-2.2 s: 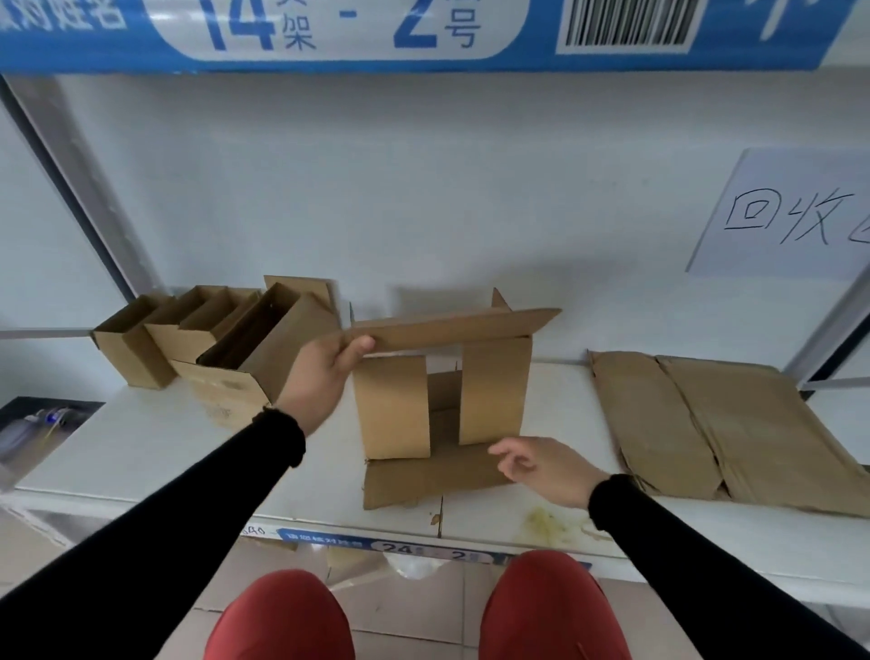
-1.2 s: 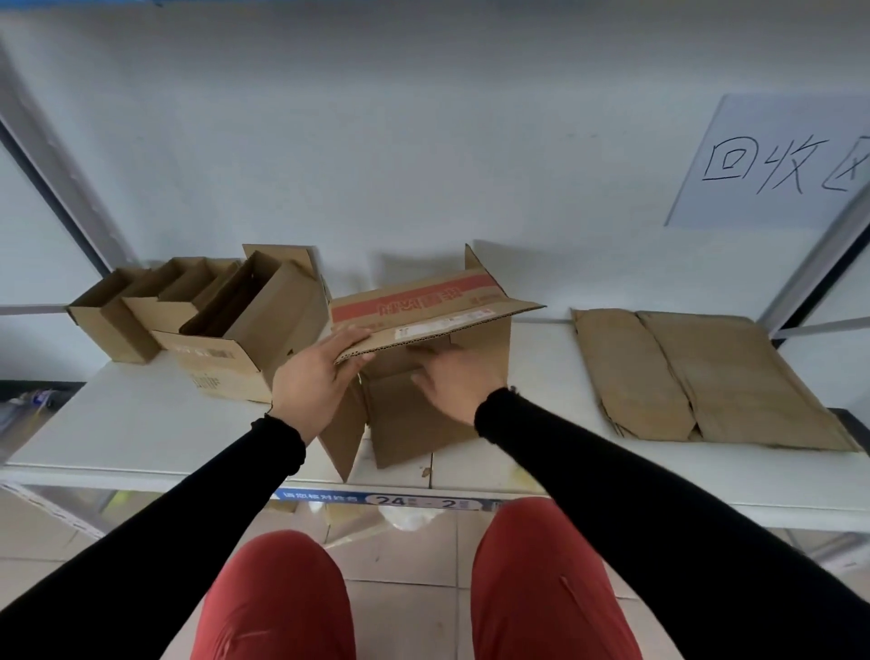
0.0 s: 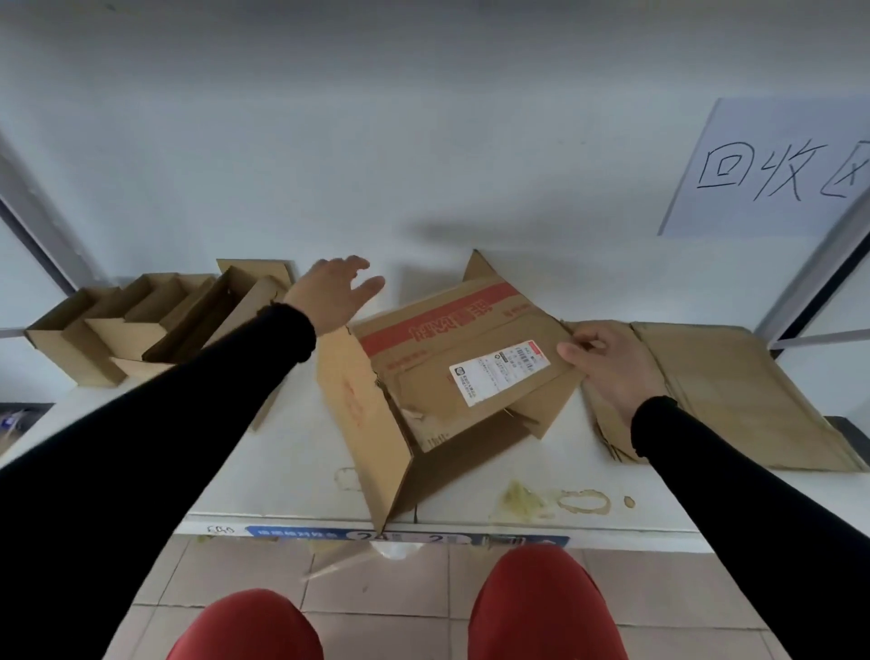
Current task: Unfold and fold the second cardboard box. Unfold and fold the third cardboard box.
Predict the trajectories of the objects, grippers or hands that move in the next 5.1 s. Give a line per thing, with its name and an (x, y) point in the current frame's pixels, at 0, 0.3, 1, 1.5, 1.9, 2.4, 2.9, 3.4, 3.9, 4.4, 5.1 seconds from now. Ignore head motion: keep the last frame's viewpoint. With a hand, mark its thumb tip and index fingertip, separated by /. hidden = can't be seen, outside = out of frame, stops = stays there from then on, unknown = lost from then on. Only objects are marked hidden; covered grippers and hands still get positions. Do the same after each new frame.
cardboard box with red stripe: (442, 374) (439, 369) (421, 399) (419, 417) (415, 423) (413, 423) (535, 375) (673, 382) stops
left hand: (385, 280)/(368, 272) (396, 294)/(357, 305) (398, 313)/(375, 292) (419, 435)/(406, 399) (422, 445)/(410, 404) (345, 449)/(314, 416) (418, 369)/(413, 335) (566, 368)/(564, 345) (583, 390)/(565, 360) (562, 376)/(553, 342) (282, 391)/(281, 344)
right hand: (562, 345)/(570, 341) (561, 347)/(561, 342) (567, 400)/(570, 392) (578, 411)/(576, 414) (513, 430)/(513, 404) (516, 411)/(535, 379) (684, 379)/(678, 359) (828, 403)/(812, 387) (795, 400)/(792, 390) (719, 379)/(722, 364) (369, 359)/(362, 333)

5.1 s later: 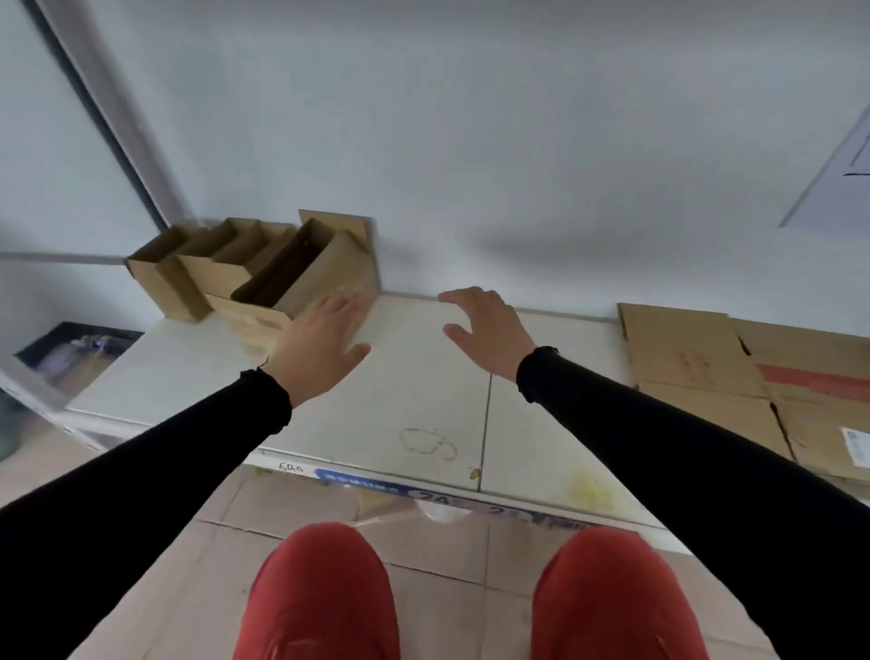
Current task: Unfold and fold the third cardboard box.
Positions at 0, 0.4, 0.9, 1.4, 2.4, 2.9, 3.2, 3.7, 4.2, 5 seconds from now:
long cardboard box with white labels: (302, 279) (302, 279) (353, 322) (495, 351) (462, 363) stops
left hand: (363, 346)/(365, 300) (237, 341)/(234, 292) (294, 278)/(302, 287) (401, 240)/(410, 251) (550, 338)/(535, 280) (552, 345)/(542, 284) (545, 344)/(534, 284) (560, 346)/(548, 288) (561, 348)/(559, 292) (557, 346)/(549, 287)
right hand: (451, 324)/(444, 298) (288, 331)/(281, 293) (373, 283)/(376, 302) (534, 250)/(523, 240) (554, 294)/(548, 294) (561, 300)/(560, 273) (548, 335)/(544, 299) (565, 302)/(567, 275) (562, 307)/(558, 291) (574, 303)/(569, 313)

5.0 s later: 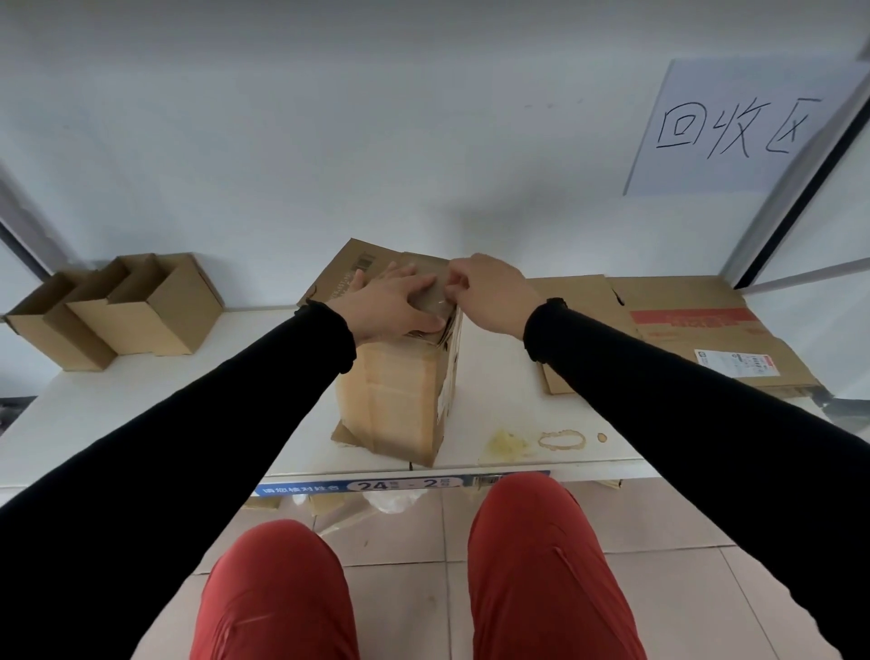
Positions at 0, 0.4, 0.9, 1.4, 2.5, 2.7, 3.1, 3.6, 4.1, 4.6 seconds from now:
long cardboard box with white labels: (391, 354) (390, 354) (390, 356) (403, 313) (388, 353) (389, 354) (392, 352) (380, 352) stops
strip of clear tape: hidden hidden hidden hidden (399, 298) (398, 318) (412, 314) (451, 290) (435, 302) (468, 303)
left hand: (443, 321)/(433, 273) (438, 320)/(429, 273) (435, 320)/(426, 274) (396, 283)/(338, 218) (329, 356)/(321, 325) (397, 365)/(365, 314) (395, 378)/(367, 318) (375, 386)/(346, 318) stops
right hand: (453, 282)/(452, 292) (454, 285)/(462, 297) (445, 295)/(456, 312) (351, 243)/(367, 273) (391, 302)/(402, 303) (389, 333)/(393, 303) (399, 324)/(403, 317) (467, 288)/(463, 271) (423, 303)/(431, 293) (479, 301)/(473, 293)

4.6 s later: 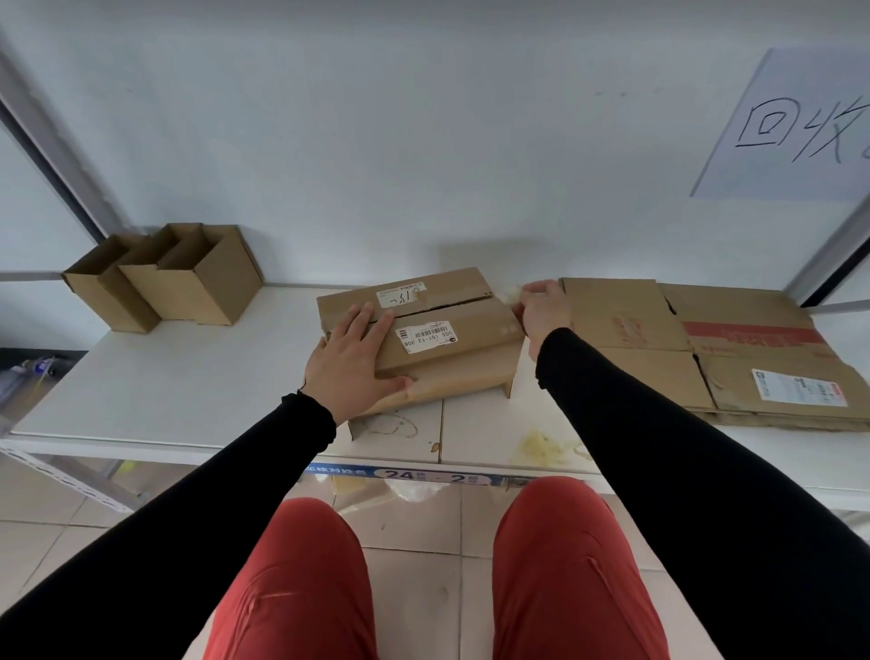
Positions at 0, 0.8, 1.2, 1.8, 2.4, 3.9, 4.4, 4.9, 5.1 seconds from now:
long cardboard box with white labels: (421, 340) (418, 340) (420, 341) (424, 342) (423, 342) (417, 326) (413, 319) (412, 325) (412, 327)
strip of clear tape: (514, 299) (523, 320) (543, 424) (541, 444) hidden hidden hidden hidden hidden
left hand: (414, 374)/(387, 305) (413, 374)/(384, 305) (414, 374)/(386, 304) (418, 373)/(388, 306) (419, 364)/(389, 304) (348, 230)/(349, 238) (330, 243)/(333, 249) (379, 282)/(288, 262) (363, 320)/(286, 268)
right hand: (525, 298)/(520, 289) (526, 317)/(520, 319) (538, 420)/(547, 419) (552, 437)/(559, 458) (555, 364)/(559, 351) (494, 383)/(484, 320) (488, 334)/(514, 324) (516, 352)/(500, 322) (518, 354)/(501, 324)

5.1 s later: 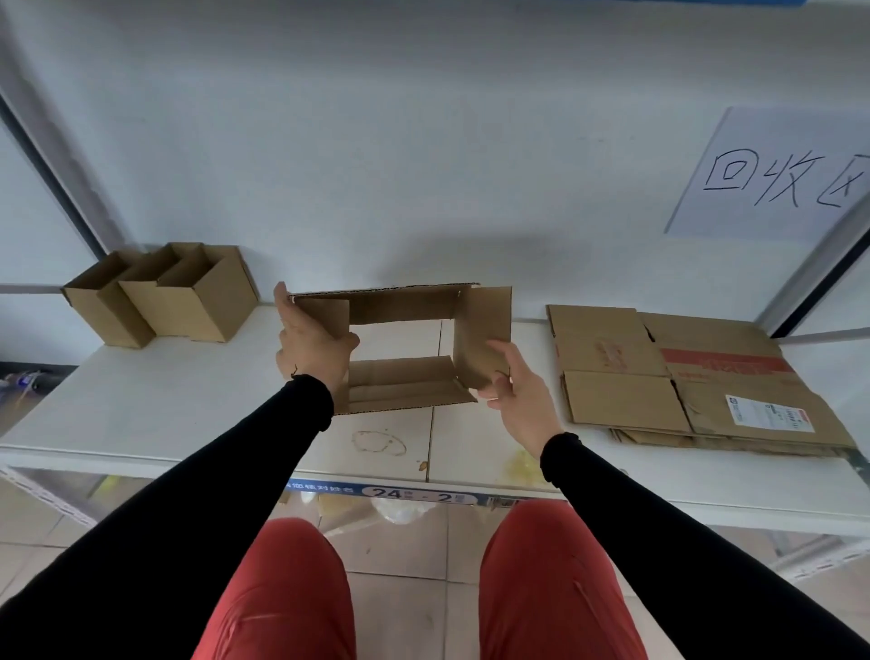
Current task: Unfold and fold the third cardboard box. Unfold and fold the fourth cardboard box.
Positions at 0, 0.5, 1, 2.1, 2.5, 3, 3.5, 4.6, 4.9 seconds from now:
long cardboard box with white labels: (404, 347) (428, 373) (414, 396) (414, 405) (418, 375) (586, 356) (652, 379) (677, 347) (677, 347)
left hand: (357, 339)/(286, 288) (345, 400)/(385, 365) (391, 428)/(392, 397) (359, 417)/(324, 381) (355, 377)/(325, 338) (535, 338)/(507, 304) (605, 360)/(592, 329) (491, 361)/(495, 329) (363, 361)/(364, 325)
right hand: (504, 375)/(488, 346) (507, 408)/(503, 383) (524, 396)/(512, 396) (476, 416)/(516, 388) (504, 383)/(532, 350) (717, 377)/(747, 371) (790, 386)/(793, 384) (599, 343)/(592, 329) (448, 334)/(442, 319)

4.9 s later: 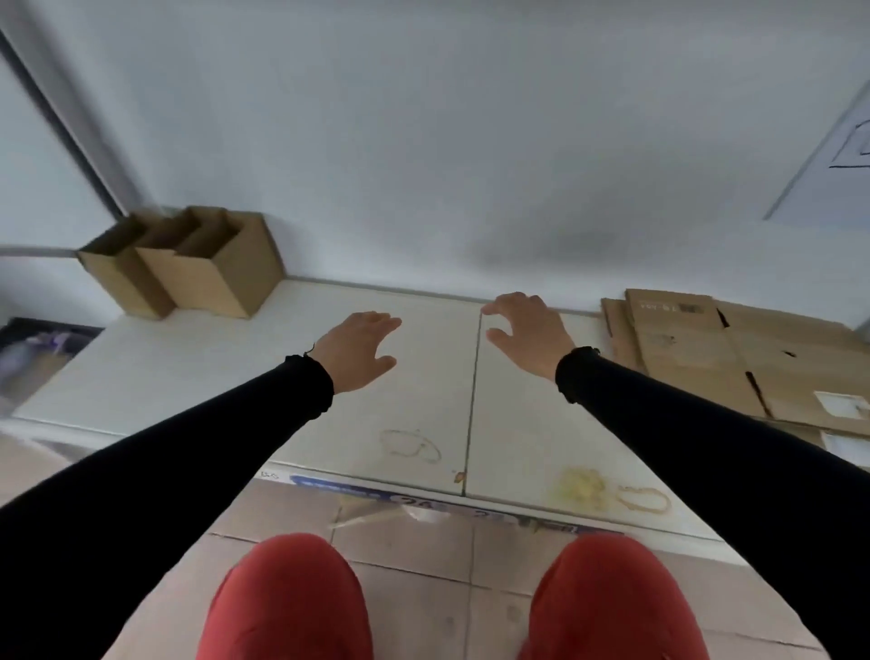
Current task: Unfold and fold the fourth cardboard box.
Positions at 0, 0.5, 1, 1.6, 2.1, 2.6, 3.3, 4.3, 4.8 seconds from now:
small plain cardboard box: (231, 263) (231, 263) (233, 262) (416, 391) (459, 413) (460, 416) stops
left hand: (393, 355)/(396, 312) (189, 317)/(185, 282) (181, 273)/(188, 262) (369, 335)/(357, 350) (421, 386)/(417, 408) (490, 393)/(483, 367) (488, 388)/(480, 370) stops
right hand: (492, 330)/(486, 311) (278, 302)/(275, 278) (215, 283)/(216, 264) (396, 319)/(398, 329) (503, 419)/(519, 376) (510, 413)/(507, 383) (527, 380)/(517, 373) (537, 387)/(538, 404) (511, 401)/(522, 392)

